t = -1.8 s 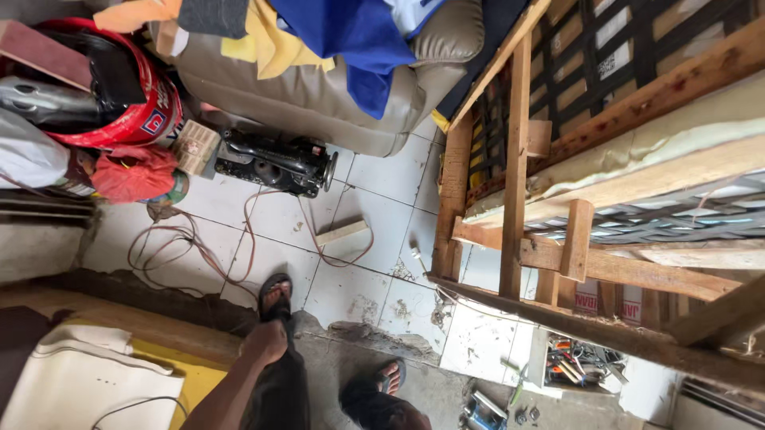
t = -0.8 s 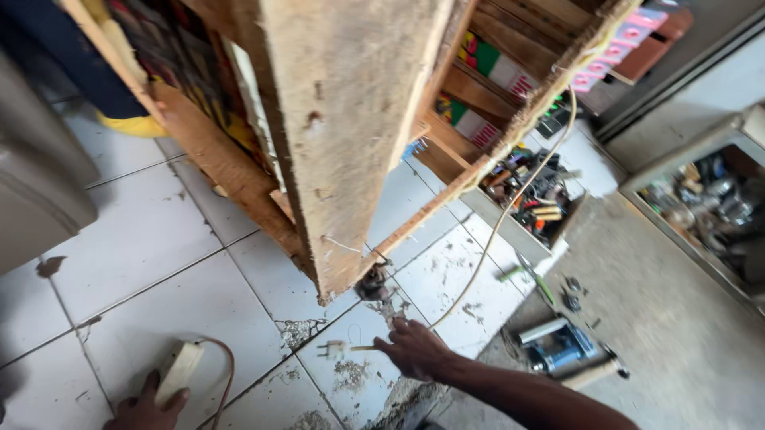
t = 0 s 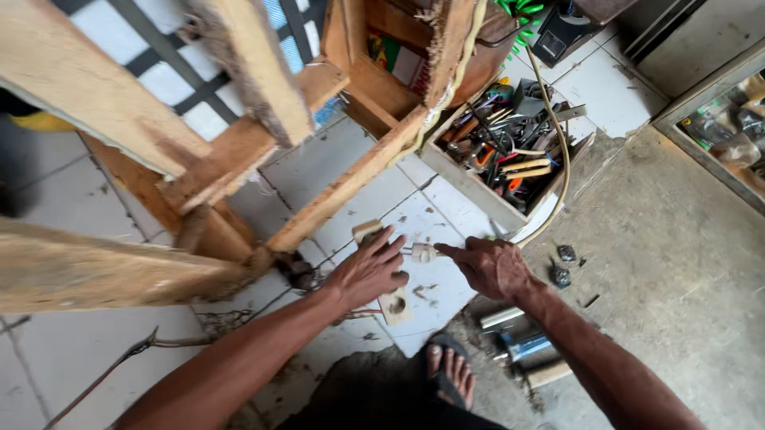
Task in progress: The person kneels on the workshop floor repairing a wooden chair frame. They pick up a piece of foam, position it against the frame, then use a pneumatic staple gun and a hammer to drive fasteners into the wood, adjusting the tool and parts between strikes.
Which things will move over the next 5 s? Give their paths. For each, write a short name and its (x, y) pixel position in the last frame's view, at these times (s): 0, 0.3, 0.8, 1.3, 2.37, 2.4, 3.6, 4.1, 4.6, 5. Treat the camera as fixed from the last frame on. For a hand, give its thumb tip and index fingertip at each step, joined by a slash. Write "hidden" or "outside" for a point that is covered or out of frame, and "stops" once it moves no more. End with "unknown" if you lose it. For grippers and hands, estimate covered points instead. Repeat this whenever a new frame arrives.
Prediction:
cream power strip: (382, 272) (389, 248) (418, 241) (423, 239) (430, 237) (428, 236) (377, 206) stops
white plug with cream cord: (422, 252) (448, 242) (423, 206) (419, 205) (435, 206) (435, 204) (392, 182) stops
blue pneumatic staple gun: (520, 338) (520, 338) (520, 338) (520, 338) (520, 338) (520, 338) (574, 320) (571, 366) (523, 301) (512, 293)
left hand: (380, 282)/(391, 274) (380, 260)/(400, 242) (435, 273)/(402, 234) (442, 268)/(408, 225) (435, 270)/(412, 227) (430, 266)/(409, 226) (508, 318)/(501, 301) (549, 371)/(538, 365) (519, 308)/(502, 317) (508, 307)/(494, 293)
right hand: (460, 261)/(440, 245) (479, 242)/(460, 222) (436, 200)/(425, 193) (427, 197)/(434, 202) (435, 205)/(441, 212) (432, 209)/(433, 208) (558, 324)/(551, 322) (565, 377)/(557, 386) (508, 334)/(520, 308) (545, 282)/(573, 265)

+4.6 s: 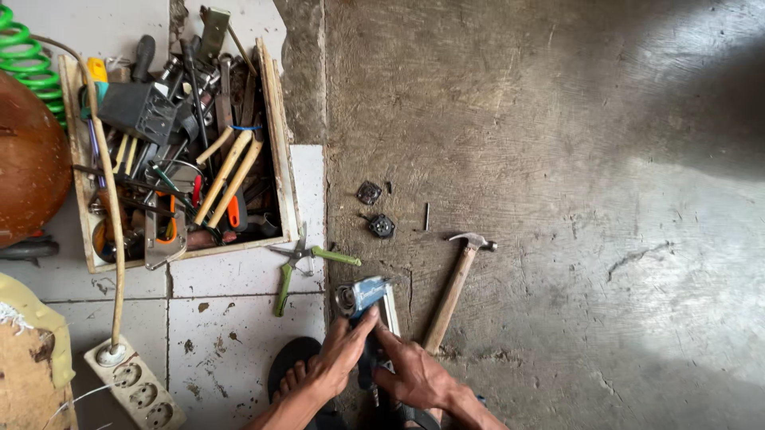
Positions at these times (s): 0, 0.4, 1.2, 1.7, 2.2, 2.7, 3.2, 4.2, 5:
blue pneumatic staple gun: (368, 320) (355, 315) (394, 318) (380, 316) (368, 309) (342, 310) (337, 305) stops
metal staple gun cylinder cap: (381, 225) (381, 225) (453, 322) (439, 326) (439, 327) (429, 319) (427, 328) (416, 338) (415, 338)
left hand: (377, 309)/(378, 316) (368, 319)/(350, 306) (406, 323)/(385, 303) (395, 319)/(380, 301) (388, 320)/(365, 296) (353, 311)/(318, 279) (423, 345)/(423, 309) (415, 335)/(411, 328) (400, 334)/(405, 311)
right hand: (384, 363)/(376, 316) (381, 245)/(390, 200) (472, 338)/(441, 308) (457, 342)/(427, 304) (445, 351)/(434, 305) (432, 343)/(430, 297) (426, 351)/(425, 300) (413, 362)/(418, 316) (412, 359)/(416, 313)

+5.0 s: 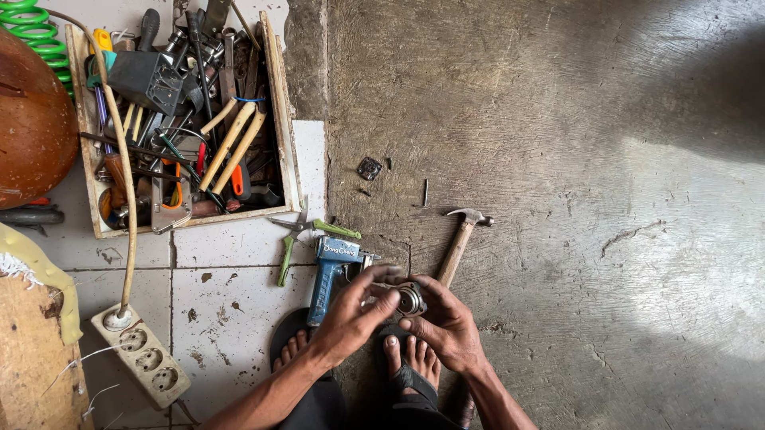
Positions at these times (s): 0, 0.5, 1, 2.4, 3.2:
metal staple gun cylinder cap: (409, 299) (401, 285) (393, 274) hidden (362, 169)
left hand: (395, 297)/(400, 277) (397, 294)/(404, 281) (386, 278)/(395, 270) unknown
right hand: (407, 323)/(411, 280) (405, 306)/(408, 267) (406, 280)/(400, 257) (485, 325)/(488, 309) (489, 351)/(484, 334)

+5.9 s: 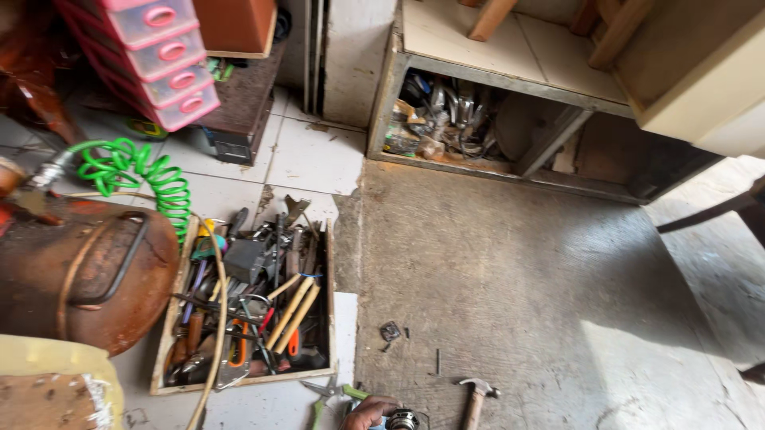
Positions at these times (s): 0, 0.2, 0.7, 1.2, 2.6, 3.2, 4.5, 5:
metal staple gun cylinder cap: (402, 420) (369, 400) (385, 290) hidden hidden (453, 268) (487, 417) outside
pale yellow foam piece: hidden hidden hidden hidden hidden (505, 237) outside outside
left hand: (405, 429)/(396, 406) (377, 409)/(367, 387) (392, 299)/(379, 288) (369, 349)/(352, 348) (425, 337)/(411, 338) (459, 266)/(445, 254) outside/(484, 401) outside/(519, 428)

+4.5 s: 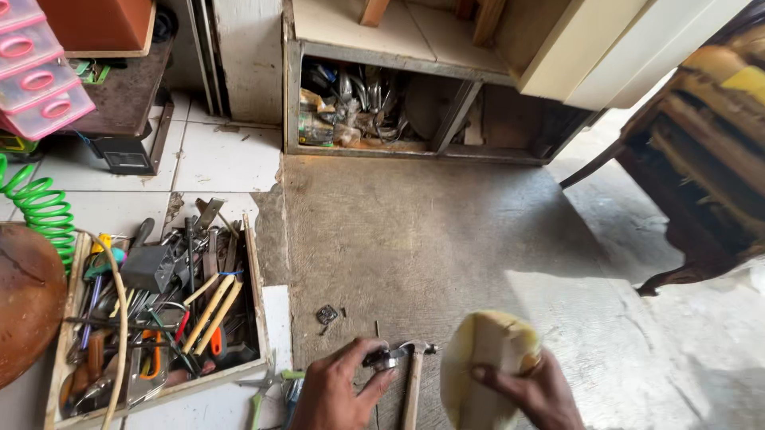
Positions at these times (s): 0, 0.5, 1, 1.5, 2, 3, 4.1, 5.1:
metal staple gun cylinder cap: (385, 357) (416, 370) (407, 368) (400, 366) (399, 362) (379, 354) (375, 350) (390, 374)
pale yellow foam piece: (484, 368) (435, 418) (451, 395) (429, 405) (438, 404) (422, 406) (403, 401) (440, 376)
left hand: (390, 374)/(382, 343) (417, 401)/(414, 359) (441, 396)/(432, 360) (415, 371)/(402, 354) (413, 373)/(408, 356) (388, 366)/(388, 354) (377, 356)/(376, 343) (402, 388)/(393, 356)
right hand: (481, 368)/(486, 331) (440, 420)/(443, 383) (454, 402)/(457, 364) (434, 405)/(429, 384) (442, 398)/(439, 367) (432, 412)/(429, 387) (409, 421)/(410, 394) (456, 392)/(447, 356)

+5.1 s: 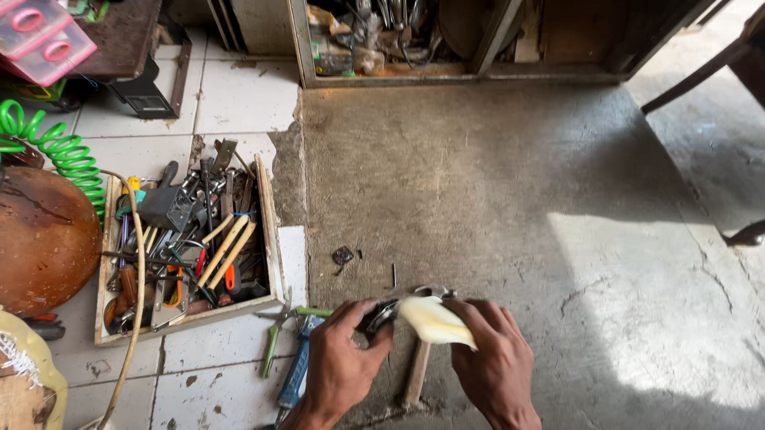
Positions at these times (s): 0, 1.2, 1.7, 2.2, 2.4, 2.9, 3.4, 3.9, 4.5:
metal staple gun cylinder cap: (379, 317) (389, 311) (387, 308) (385, 304) (373, 301) (373, 304) (383, 307) (374, 309) (384, 310)
pale yellow foam piece: (435, 322) (436, 331) (416, 339) (399, 363) (407, 348) (419, 358) (423, 340) (416, 352) (422, 337)
left hand: (391, 331)/(384, 298) (372, 319)/(377, 304) (373, 324)/(381, 309) (367, 311)/(373, 304) (354, 308)/(365, 303) (353, 309)/(368, 302) (378, 323)/(369, 307) (381, 327)/(370, 312) (365, 324)/(371, 307)
right hand: (454, 341)/(444, 302) (445, 357)/(428, 311) (433, 359)/(420, 310) (427, 378)/(408, 326) (436, 364)/(414, 319) (442, 365)/(432, 314) (420, 353)/(438, 305) (418, 370)/(419, 327) (452, 334)/(434, 303)

